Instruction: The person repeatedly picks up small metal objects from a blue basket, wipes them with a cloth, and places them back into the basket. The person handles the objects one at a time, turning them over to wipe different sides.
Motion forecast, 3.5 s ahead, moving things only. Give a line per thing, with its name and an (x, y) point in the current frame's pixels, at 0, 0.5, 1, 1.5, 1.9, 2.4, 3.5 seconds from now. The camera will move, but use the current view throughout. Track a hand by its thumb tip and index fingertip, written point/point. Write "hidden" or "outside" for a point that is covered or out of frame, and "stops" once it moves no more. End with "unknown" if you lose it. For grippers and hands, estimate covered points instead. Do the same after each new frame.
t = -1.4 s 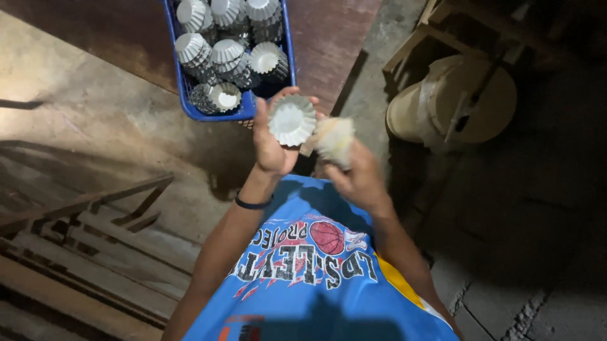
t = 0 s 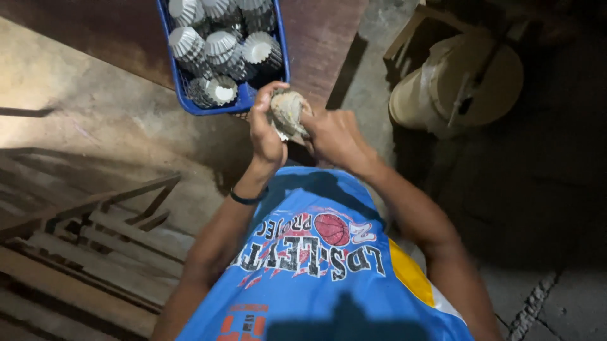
fluted metal tart mold: (285, 116) (278, 116) (287, 110) (297, 122) (288, 127) (295, 128) (303, 134)
beige wiping cloth: (290, 111) (297, 119) (295, 121) (302, 119) (305, 119) (310, 112) (312, 117)
left hand: (265, 98)/(285, 84) (255, 105)/(275, 86) (267, 103)/(281, 83) (281, 101)/(296, 90) (269, 104)/(288, 101) (280, 100)/(302, 104) (291, 108)/(313, 115)
right hand: (304, 141)/(306, 126) (311, 142)/(321, 139) (312, 153)/(315, 136) (316, 134)/(306, 120) (321, 133)/(325, 121) (328, 124)/(319, 116) (329, 126)/(324, 122)

